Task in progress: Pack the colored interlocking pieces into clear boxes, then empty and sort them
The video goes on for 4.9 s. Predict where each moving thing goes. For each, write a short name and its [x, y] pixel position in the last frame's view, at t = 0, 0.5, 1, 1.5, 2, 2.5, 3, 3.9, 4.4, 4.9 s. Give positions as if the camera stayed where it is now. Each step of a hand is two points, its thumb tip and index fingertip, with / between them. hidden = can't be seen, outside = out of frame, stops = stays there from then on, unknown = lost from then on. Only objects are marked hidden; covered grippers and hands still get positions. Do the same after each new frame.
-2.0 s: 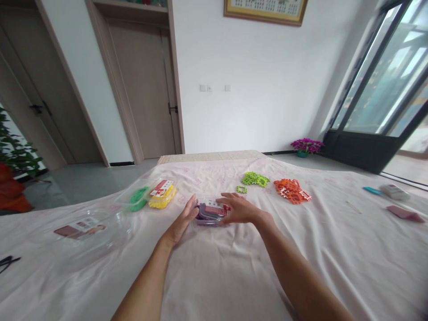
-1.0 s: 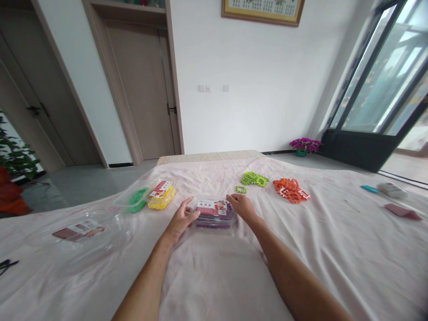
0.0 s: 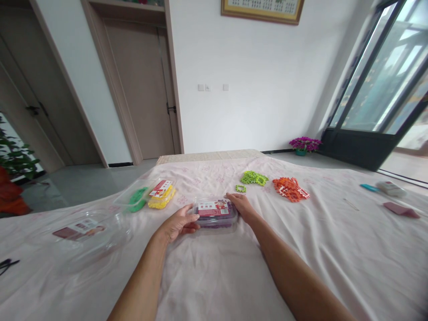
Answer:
clear box of purple pieces: [215, 217] [216, 217] [216, 218] [215, 214] [196, 199] [198, 194] [189, 190] [189, 194] stops
clear lid with red and white label: [214, 209] [215, 209] [214, 210] [214, 207] [194, 194] [197, 190] [189, 186] [188, 189] stops
clear plastic box: [90, 238] [90, 238] [90, 238] [90, 238] [90, 238] [90, 238] [90, 238] [82, 238] [74, 242] [135, 226]
clear lid with white-backed label: [80, 230] [80, 230] [80, 230] [80, 230] [80, 230] [80, 230] [80, 230] [73, 231] [60, 236] [131, 217]
left hand: [200, 215]/[196, 205] [200, 215]/[197, 206] [200, 217]/[197, 206] [198, 214]/[195, 203] [188, 203]/[175, 198] [195, 204]/[200, 195] [197, 203]/[195, 188] [134, 218]/[133, 215] [143, 204]/[131, 208] [189, 209]/[189, 211]
right hand: [226, 194]/[226, 202] [226, 195]/[226, 201] [226, 196]/[225, 200] [230, 193]/[226, 198] [229, 202]/[226, 199] [228, 205]/[224, 203] [234, 226]/[226, 222] [236, 224]/[229, 225] stops

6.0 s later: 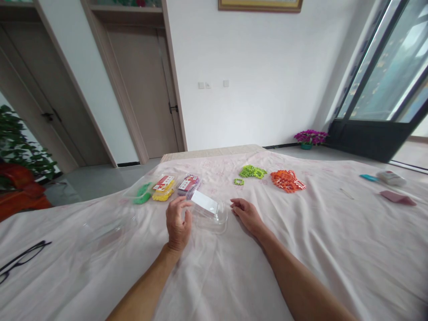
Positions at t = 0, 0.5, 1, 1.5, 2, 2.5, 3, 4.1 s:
clear lid with white-backed label: [205, 203] [205, 201] [214, 195] [258, 155] [256, 161] [253, 165] hidden [256, 191]
pile of lime green pieces: [253, 172] [253, 172] [253, 172] [253, 172] [252, 172] [248, 175] hidden [256, 209]
green square frame piece: [239, 182] [239, 182] [239, 182] [239, 182] [239, 182] [238, 182] hidden [223, 208]
left hand: [187, 210]/[190, 205] [189, 201]/[184, 196] [194, 202]/[192, 199] [201, 209]/[198, 200] [201, 209]/[199, 202] [202, 208]/[200, 202] [204, 215]/[201, 201] [205, 221]/[195, 202]
right hand: [234, 209]/[230, 202] [234, 208]/[231, 200] [231, 201]/[232, 187] [267, 165]/[264, 162] [267, 165]/[262, 161] [263, 170]/[259, 172] unknown

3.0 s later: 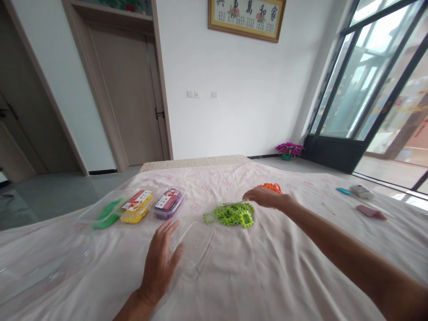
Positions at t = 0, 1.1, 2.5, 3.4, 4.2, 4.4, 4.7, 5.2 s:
clear plastic box: [191, 247] [184, 244] [184, 237] [182, 235] [185, 234] [183, 237] [188, 237] [191, 239]
clear lid with white-backed label: hidden [246, 220] [232, 209] stops
pile of lime green pieces: hidden [245, 244] [223, 249] stops
solid green toothed piece: hidden hidden hidden [250, 214] [201, 216] [185, 228] [179, 236] [179, 236]
left hand: [182, 245]/[179, 225] [183, 251]/[172, 226] [182, 244]/[172, 222] [179, 241]/[178, 228] [162, 238]/[172, 227] [162, 240]/[174, 228] [176, 243]/[184, 237] [185, 241]/[181, 250]

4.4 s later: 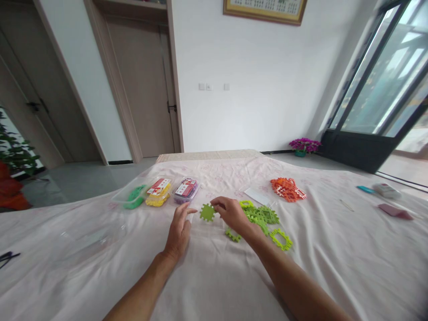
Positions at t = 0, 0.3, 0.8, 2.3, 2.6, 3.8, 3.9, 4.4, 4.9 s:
clear plastic box: [204, 220] [208, 220] [211, 222] [209, 219] [209, 219] [211, 224] [212, 224] [214, 220] [215, 220]
green square frame piece: [233, 234] [233, 234] [233, 231] [222, 220] stops
left hand: [186, 221]/[196, 212] [199, 224]/[205, 220] [207, 223]/[203, 231] [197, 217]/[194, 205] [196, 217]/[193, 204] [210, 227]/[202, 208] [210, 228]/[206, 211] [208, 227]/[208, 222] [208, 227]/[209, 222]
right hand: [216, 207]/[211, 204] [227, 200]/[220, 196] [235, 240]/[234, 226] [244, 210]/[239, 203] [246, 218]/[244, 208] [218, 213]/[212, 210] [221, 209]/[215, 206] [257, 221]/[251, 212] [262, 228]/[252, 219]

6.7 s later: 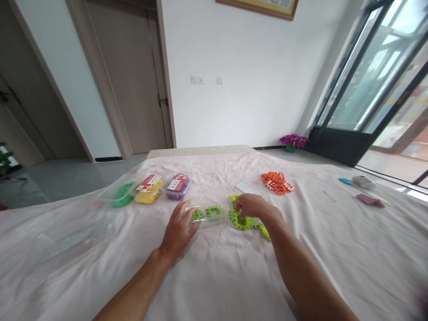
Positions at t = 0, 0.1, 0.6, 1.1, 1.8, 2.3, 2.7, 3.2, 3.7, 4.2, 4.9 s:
pile of lime green pieces: [246, 220] [246, 220] [246, 220] [246, 220] [246, 220] [246, 220] [246, 220] [246, 220] [246, 220] [246, 220] [233, 200]
yellow-green frame piece: [241, 220] [240, 220] [231, 193] [201, 212] [198, 212] stops
solid green toothed piece: hidden hidden [250, 218] [250, 218] [250, 218] [250, 221] [251, 221] [247, 214] [218, 209] [215, 208] [215, 208]
left hand: [198, 221]/[198, 209] [198, 220]/[197, 208] [198, 219]/[193, 203] [201, 223]/[196, 203] [200, 223]/[198, 218] [199, 222]/[198, 214] [199, 222]/[199, 214] [198, 222]/[199, 214] [199, 222]/[200, 214] [195, 220]/[196, 218] [193, 219]/[196, 218]
right hand: [245, 218]/[238, 211] [245, 218]/[238, 213] [234, 190]/[232, 188] [207, 205]/[202, 204] [249, 211]/[243, 205] [252, 222]/[249, 212] [252, 222]/[251, 216] [250, 210]/[248, 209] [220, 197]/[218, 200] [243, 204]/[242, 186] [230, 212]/[232, 194]

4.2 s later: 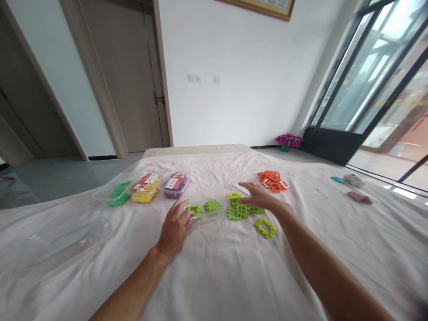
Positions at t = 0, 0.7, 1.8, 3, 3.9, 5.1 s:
pile of lime green pieces: [243, 210] [231, 198] [234, 189] stops
green lattice piece: hidden hidden [225, 183] [214, 206] [214, 206] hidden
yellow-green frame piece: [265, 227] [265, 227] [265, 227] [265, 227] [245, 200] [213, 205]
right hand: [240, 202]/[239, 184] [227, 210]/[230, 192] [229, 179]/[226, 179] [209, 196]/[204, 195] [249, 199]/[243, 199] [222, 193]/[215, 194]

